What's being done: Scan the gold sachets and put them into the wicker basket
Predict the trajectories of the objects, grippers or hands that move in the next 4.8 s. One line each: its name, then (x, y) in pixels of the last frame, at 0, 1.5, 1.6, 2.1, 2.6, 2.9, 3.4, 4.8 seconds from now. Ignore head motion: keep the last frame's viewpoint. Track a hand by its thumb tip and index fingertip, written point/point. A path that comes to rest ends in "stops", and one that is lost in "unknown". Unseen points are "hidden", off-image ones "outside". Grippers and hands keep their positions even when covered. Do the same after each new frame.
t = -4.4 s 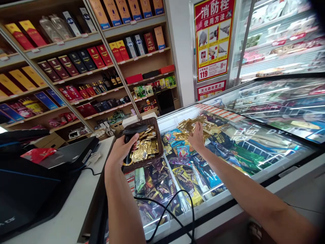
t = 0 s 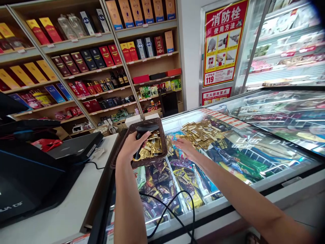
black handheld barcode scanner: (144, 131) (156, 132) (157, 132) (155, 131) (122, 131) (123, 132) (136, 129) (155, 129)
gold sachet: (170, 143) (181, 132) (181, 133) (183, 132) hidden hidden hidden hidden
gold sachet: hidden hidden hidden hidden hidden (152, 136) (168, 141) hidden
left hand: (152, 132)/(146, 140) (163, 136)/(157, 143) (164, 137)/(157, 144) (162, 136)/(155, 143) (130, 132)/(128, 138) (131, 132)/(129, 139) (144, 131)/(140, 138) (162, 134)/(155, 140)
right hand: (172, 143)/(174, 143) (183, 132)/(184, 130) (183, 132)/(185, 130) (186, 131)/(188, 129) (166, 136)/(164, 134) (158, 137)/(156, 139) (170, 149)/(173, 144) unknown

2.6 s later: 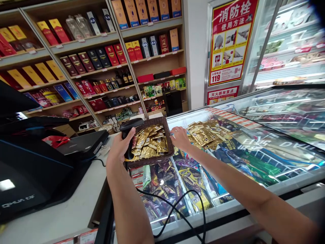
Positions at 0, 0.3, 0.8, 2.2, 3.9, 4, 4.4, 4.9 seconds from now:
black handheld barcode scanner: (129, 128) (130, 129) (143, 126) (163, 126) (127, 129) (127, 128) (136, 126) (165, 127)
gold sachet: hidden (158, 135) (174, 140) hidden hidden hidden hidden hidden
gold sachet: hidden hidden hidden hidden (142, 141) (141, 139) (169, 130) (187, 130)
left hand: (138, 129)/(135, 135) (138, 129)/(136, 137) (152, 129)/(147, 136) (170, 132)/(163, 138) (135, 128)/(133, 136) (135, 128)/(134, 136) (145, 128)/(141, 136) (171, 134)/(164, 139)
right hand: (173, 135)/(170, 132) (164, 136)/(161, 137) (177, 148)/(179, 143) unknown

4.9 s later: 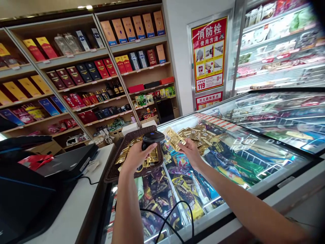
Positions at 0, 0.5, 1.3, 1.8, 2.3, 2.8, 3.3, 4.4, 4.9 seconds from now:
black handheld barcode scanner: (151, 139) (140, 140) (120, 142) (140, 139) (149, 140) (134, 140) (115, 144) (147, 140) (157, 145)
gold sachet: (174, 139) (195, 136) hidden hidden hidden hidden hidden hidden hidden
gold sachet: hidden hidden (147, 153) (172, 140) (174, 138) (198, 134) hidden hidden hidden
gold sachet: hidden hidden hidden hidden hidden hidden (145, 156) (186, 145) (186, 145)
left hand: (157, 145)/(151, 151) (147, 142)/(142, 150) (128, 143)/(126, 152) (148, 143)/(143, 150) (155, 145)/(149, 152) (141, 144)/(136, 152) (123, 145)/(122, 152) (154, 143)/(148, 151) (162, 152)/(154, 160)
right hand: (178, 142)/(183, 145) (192, 137)/(196, 139) (156, 153)/(152, 152) (184, 146)/(175, 142) (185, 144)/(176, 140) (192, 144)/(189, 137) (151, 157)/(152, 153) (187, 137)/(187, 140) unknown

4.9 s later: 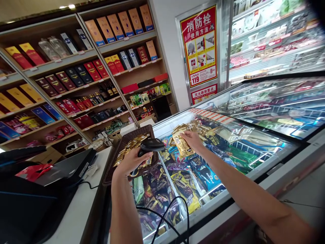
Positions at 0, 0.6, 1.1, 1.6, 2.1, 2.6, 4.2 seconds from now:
black handheld barcode scanner: (149, 146) (128, 144) (105, 150) (109, 149) (128, 141) (149, 141) (134, 144)
gold sachet: hidden hidden hidden (135, 156) (170, 141) (172, 141) (178, 141)
left hand: (154, 153)/(147, 161) (135, 148)/(132, 155) (113, 149)/(114, 156) (116, 148)/(116, 158) (136, 145)/(134, 152) (153, 149)/(148, 154) (141, 147)/(138, 154)

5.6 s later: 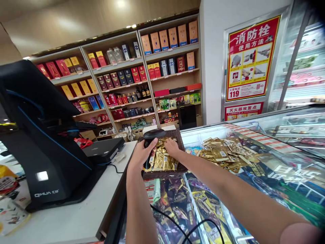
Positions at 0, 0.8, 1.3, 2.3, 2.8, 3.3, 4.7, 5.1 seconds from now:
black handheld barcode scanner: (151, 137) (169, 136) (177, 139) (164, 136) (134, 140) (136, 141) (174, 133) (172, 134)
gold sachet: (166, 148) (195, 145) (200, 142) (228, 148) hidden hidden hidden hidden
gold sachet: hidden hidden hidden hidden hidden (148, 153) (192, 129) (195, 130)
left hand: (159, 138)/(155, 147) (176, 141)/(169, 148) (185, 144)/(177, 151) (172, 140)/(164, 148) (143, 139)/(140, 147) (144, 140)/(142, 147) (181, 138)/(173, 146) (180, 138)/(172, 146)
right hand: (168, 146)/(165, 147) (206, 155)/(203, 157) (211, 151)/(208, 152) (230, 153)/(224, 151) (166, 157)/(165, 158) (149, 156)/(151, 155) (199, 132)/(201, 130) (203, 132)/(203, 131)

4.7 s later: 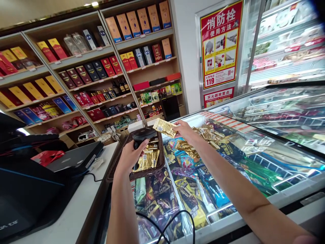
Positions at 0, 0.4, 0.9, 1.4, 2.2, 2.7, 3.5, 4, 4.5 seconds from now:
black handheld barcode scanner: (142, 136) (141, 137) (135, 139) (127, 141) (131, 139) (137, 137) (140, 138) (141, 138) (126, 141)
gold sachet: (165, 127) (169, 127) (201, 133) hidden hidden hidden hidden hidden hidden
gold sachet: hidden hidden hidden (147, 157) (158, 142) (166, 134) (168, 132) (170, 131) hidden
left hand: (149, 141)/(144, 149) (148, 141)/(143, 149) (143, 140)/(139, 148) (134, 142)/(132, 149) (137, 142)/(134, 149) (143, 141)/(138, 148) (146, 144)/(142, 152) (147, 143)/(142, 152) (131, 143)/(129, 149)
right hand: (172, 129)/(174, 127) (177, 128)/(177, 126) (201, 131)/(205, 128) (146, 155)/(152, 156) (159, 144)/(160, 139) (167, 136)/(168, 131) (171, 132)/(169, 129) (174, 131)/(174, 127) unknown

